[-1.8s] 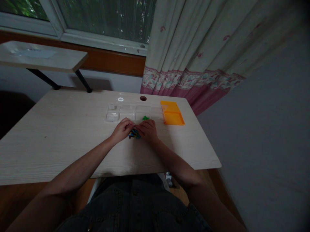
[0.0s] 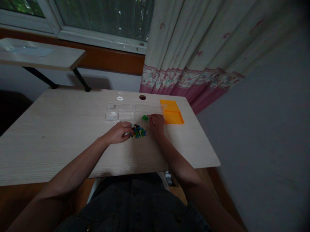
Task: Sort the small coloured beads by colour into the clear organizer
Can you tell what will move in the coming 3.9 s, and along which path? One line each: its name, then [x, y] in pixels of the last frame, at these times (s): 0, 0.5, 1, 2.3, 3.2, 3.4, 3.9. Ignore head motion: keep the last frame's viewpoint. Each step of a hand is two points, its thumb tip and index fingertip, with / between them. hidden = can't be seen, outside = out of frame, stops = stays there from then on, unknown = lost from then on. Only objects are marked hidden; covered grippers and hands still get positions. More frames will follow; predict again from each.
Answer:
small green bead: hidden hidden [133, 132] [134, 125] [148, 116] hidden hidden
left hand: [130, 135]/[133, 135] [129, 137]/[132, 135] [132, 135]/[132, 135] [133, 127]/[132, 125] [128, 124]/[130, 124] [130, 131]/[132, 131] [130, 135]/[131, 133]
right hand: [149, 117]/[148, 116] [148, 118]/[146, 117] [147, 118]/[145, 118] [135, 129]/[134, 127] [148, 116]/[148, 116] stops

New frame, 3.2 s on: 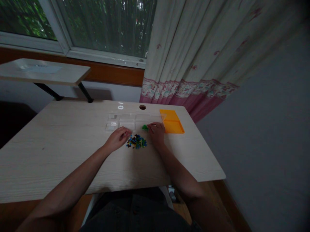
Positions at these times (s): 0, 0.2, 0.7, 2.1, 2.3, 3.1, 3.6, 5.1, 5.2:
small green bead: hidden hidden hidden [133, 138] [134, 136] [134, 134] [146, 127] hidden hidden
left hand: [129, 135]/[131, 134] [131, 141]/[133, 141] [130, 145]/[131, 143] [133, 141]/[132, 142] [133, 138]/[132, 140] [133, 135]/[132, 137] [129, 134]/[132, 134] [130, 142]/[134, 140] [130, 142]/[134, 140]
right hand: [149, 126]/[148, 126] [149, 126]/[148, 126] [148, 127]/[147, 127] [144, 130]/[143, 130] [137, 138]/[135, 135] [135, 138]/[134, 137] [146, 128]/[145, 128] stops

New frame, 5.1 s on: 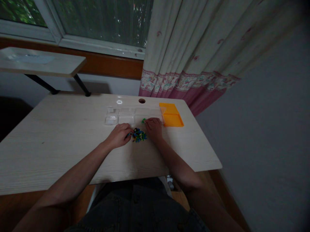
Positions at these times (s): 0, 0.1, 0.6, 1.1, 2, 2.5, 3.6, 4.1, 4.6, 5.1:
left hand: [130, 136]/[134, 134] [130, 136]/[134, 134] [133, 137]/[134, 135] [132, 136]/[133, 134] [134, 132]/[133, 132] [133, 129]/[131, 132] [137, 141]/[138, 137] stops
right hand: [145, 122]/[144, 122] [145, 122]/[144, 122] [145, 123]/[144, 122] [145, 123]/[144, 122] [141, 126]/[139, 125] [135, 132]/[133, 131] [147, 121]/[146, 120] stops

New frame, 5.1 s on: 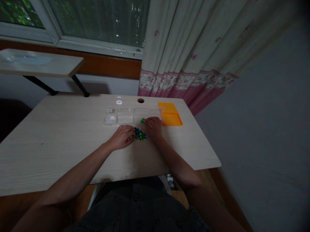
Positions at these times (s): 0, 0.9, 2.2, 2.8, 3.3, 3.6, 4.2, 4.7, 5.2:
small green bead: hidden [133, 131] [143, 123] [146, 118] hidden hidden hidden hidden hidden
left hand: [134, 139]/[134, 138] [134, 134]/[133, 133] [130, 126]/[131, 128] [131, 130]/[133, 129] [134, 138]/[136, 136] [134, 138]/[137, 136] [135, 137]/[135, 137] [133, 135]/[132, 133] [131, 133]/[130, 132]

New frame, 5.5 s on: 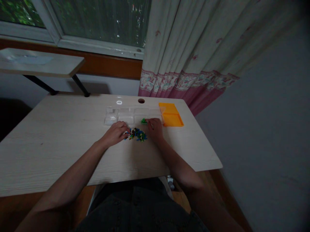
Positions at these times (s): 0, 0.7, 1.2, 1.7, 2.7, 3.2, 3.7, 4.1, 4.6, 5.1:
small green bead: hidden hidden [133, 132] [134, 130] [148, 120] hidden hidden hidden hidden hidden
left hand: [129, 134]/[129, 133] [132, 137]/[132, 136] [133, 135]/[131, 134] [133, 131]/[133, 132] [129, 128]/[132, 128] [135, 137]/[136, 133] [131, 137]/[132, 134] [128, 137]/[131, 135] [130, 138]/[132, 136] [133, 136]/[132, 135]
right hand: [148, 121]/[145, 121] [148, 121]/[145, 121] [141, 127]/[138, 126] [134, 133]/[133, 132] [149, 119]/[149, 120] [150, 119]/[149, 120] [149, 119]/[148, 121] stops

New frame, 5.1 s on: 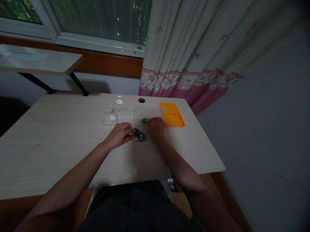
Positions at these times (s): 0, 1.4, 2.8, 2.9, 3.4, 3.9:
small green bead: hidden hidden [133, 128] [133, 128] [140, 125] [148, 119]
left hand: [133, 137]/[132, 136] [131, 137]/[131, 136] [132, 127]/[131, 131] [132, 127]/[132, 131] [133, 129]/[136, 131] [130, 126]/[133, 126]
right hand: [148, 121]/[147, 122] [147, 121]/[146, 122] [135, 131]/[134, 129] [135, 131]/[134, 129] [141, 125]/[140, 125] [150, 119]/[149, 119]

